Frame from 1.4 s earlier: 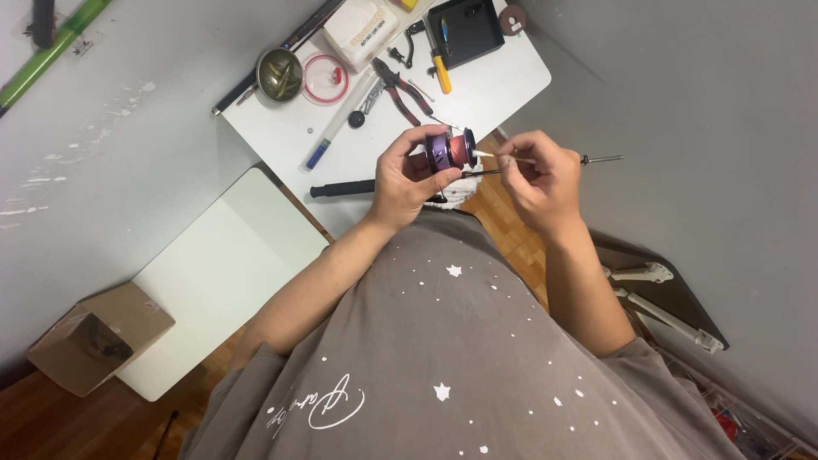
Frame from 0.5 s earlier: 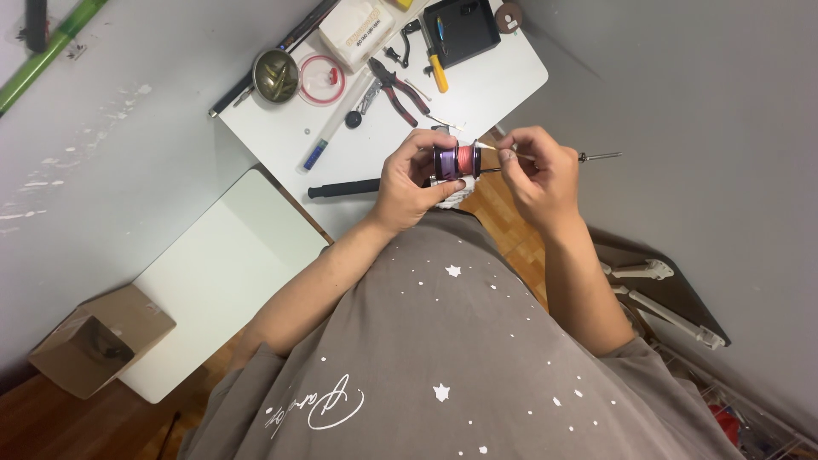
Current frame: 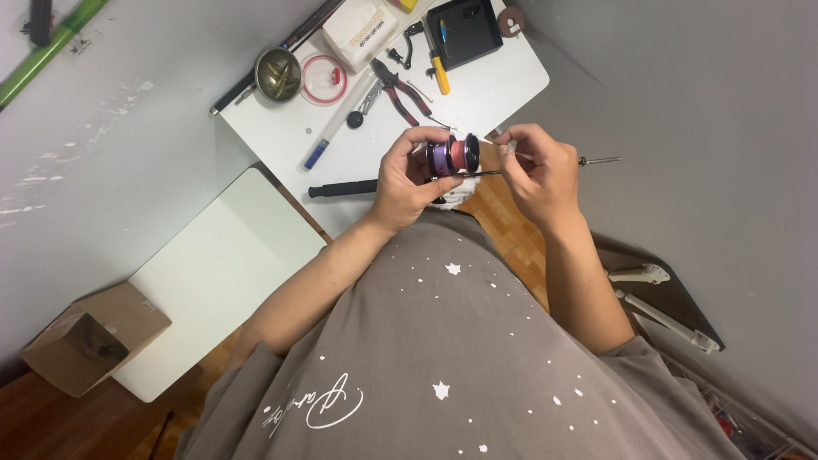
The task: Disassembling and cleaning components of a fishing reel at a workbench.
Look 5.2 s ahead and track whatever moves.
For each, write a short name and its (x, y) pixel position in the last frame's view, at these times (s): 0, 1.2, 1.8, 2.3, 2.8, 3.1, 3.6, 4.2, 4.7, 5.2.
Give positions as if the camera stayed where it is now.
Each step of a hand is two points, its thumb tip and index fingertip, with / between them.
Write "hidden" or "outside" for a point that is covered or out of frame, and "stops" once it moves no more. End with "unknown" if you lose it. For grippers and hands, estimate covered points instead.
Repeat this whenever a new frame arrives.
purple fishing reel spool with red line: (451, 157) (442, 147) (443, 152) (447, 159) (451, 157) (456, 158) (458, 169) (456, 161) (466, 168) (466, 168)
cotton swab: (502, 147) (482, 157) (481, 161) (486, 162) (501, 163) (502, 161) (500, 157) (506, 155) (492, 158) (492, 165)
left hand: (458, 183)/(447, 140) (442, 164)/(437, 126) (437, 163)/(444, 125) (445, 170)/(449, 135) (456, 178)/(441, 129) (463, 183)/(446, 137) (451, 189)/(447, 159) (451, 182)/(446, 152) (452, 183)/(457, 157) (458, 192)/(447, 123)
right hand: (503, 143)/(503, 143) (483, 155)/(482, 153) (488, 159)/(490, 157) (488, 161)/(490, 157) (504, 160)/(506, 158) (504, 159)/(504, 157) (504, 156)/(504, 154) (507, 151)/(510, 152) (497, 156)/(497, 154) (501, 165)/(497, 163)

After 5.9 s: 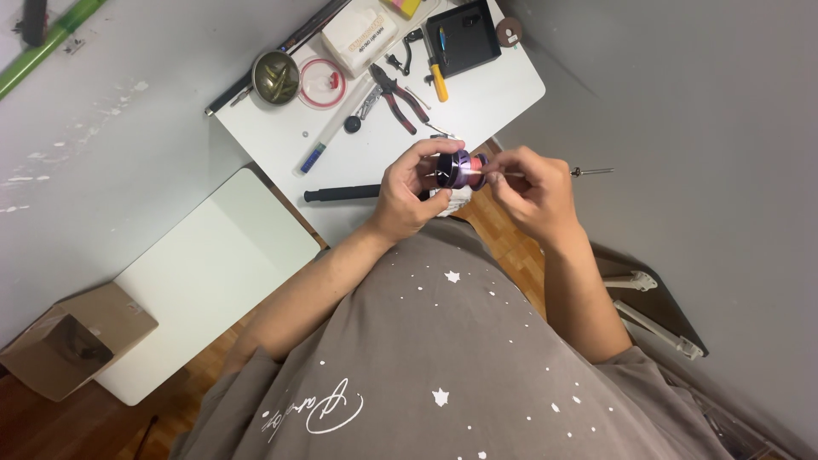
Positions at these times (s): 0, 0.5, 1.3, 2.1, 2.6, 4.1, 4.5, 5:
left hand: (449, 192)/(455, 148) (458, 190)/(454, 157) (447, 198)/(453, 146) (456, 191)/(449, 141) (458, 200)/(447, 134) (452, 198)/(448, 126) (462, 202)/(451, 129) (461, 207)/(450, 127)

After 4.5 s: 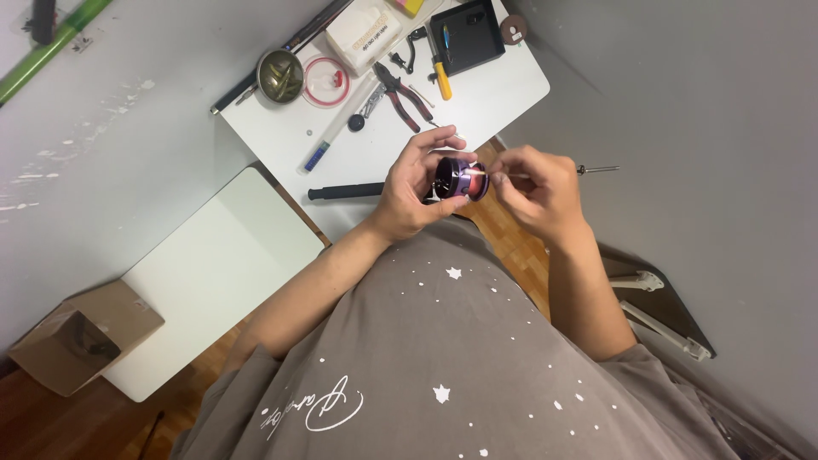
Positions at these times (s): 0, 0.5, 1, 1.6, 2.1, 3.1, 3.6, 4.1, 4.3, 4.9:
purple fishing reel spool with red line: (460, 179) (462, 179) (462, 176) (457, 175) (459, 180) (446, 169) (451, 172) stops
cotton swab: (495, 174) (500, 172) (497, 180) (493, 177) (491, 175) (498, 167) (480, 175) stops
left hand: (464, 202)/(453, 129) (462, 207)/(452, 126) (459, 202)/(450, 126) (453, 199)/(457, 152) (439, 197)/(451, 175) (458, 191)/(444, 127) (458, 192)/(457, 135) (454, 188)/(465, 142) (459, 185)/(461, 147) (458, 185)/(470, 150)
right hand: (498, 172)/(499, 170) (504, 169)/(504, 169) (502, 179)/(501, 177) (497, 175)/(496, 173) (493, 172)/(495, 170) (501, 167)/(504, 165) (486, 177)/(492, 174) (485, 173)/(487, 179) stops

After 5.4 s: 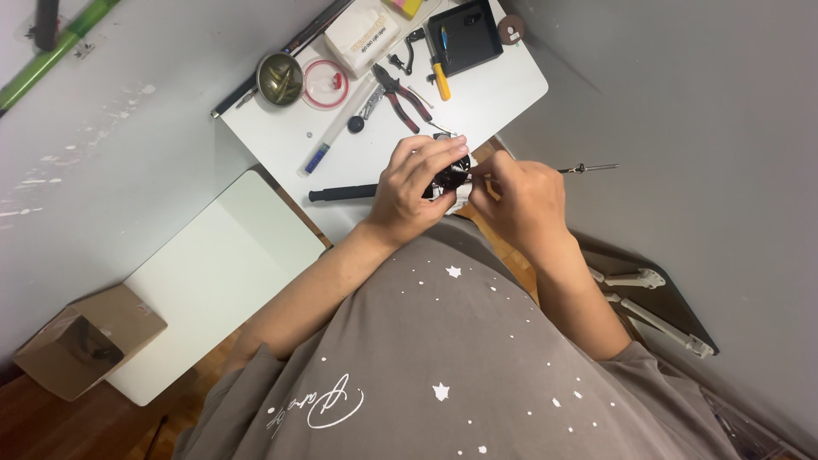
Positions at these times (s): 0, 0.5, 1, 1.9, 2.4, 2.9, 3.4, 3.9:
cotton swab: (470, 178) (463, 184) (454, 188) (461, 191) (460, 187) (454, 181) stops
right hand: (480, 175)/(488, 175) (469, 189)/(481, 186) (458, 188)/(469, 185) (467, 192)/(484, 188) (465, 192)/(480, 186) (459, 181)/(468, 176) (458, 179)/(464, 177) (462, 174)/(471, 174)

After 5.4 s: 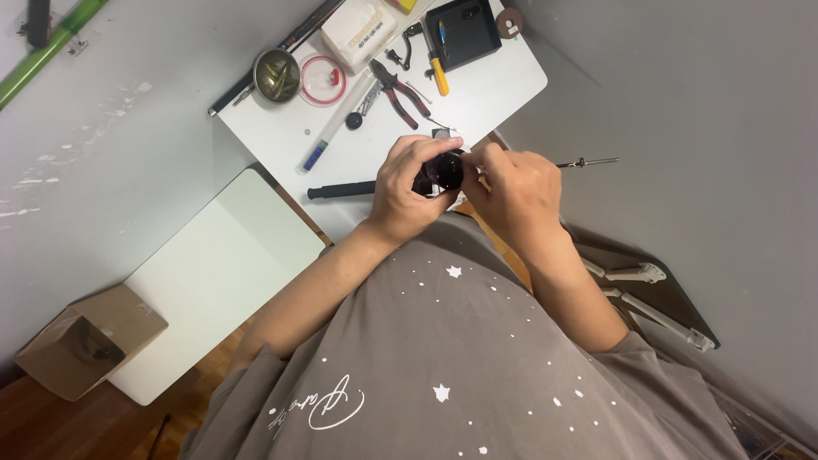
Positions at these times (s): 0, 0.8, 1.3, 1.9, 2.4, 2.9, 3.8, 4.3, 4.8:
cotton swab: (465, 157) (451, 176) (466, 156) (453, 172) (460, 168) stops

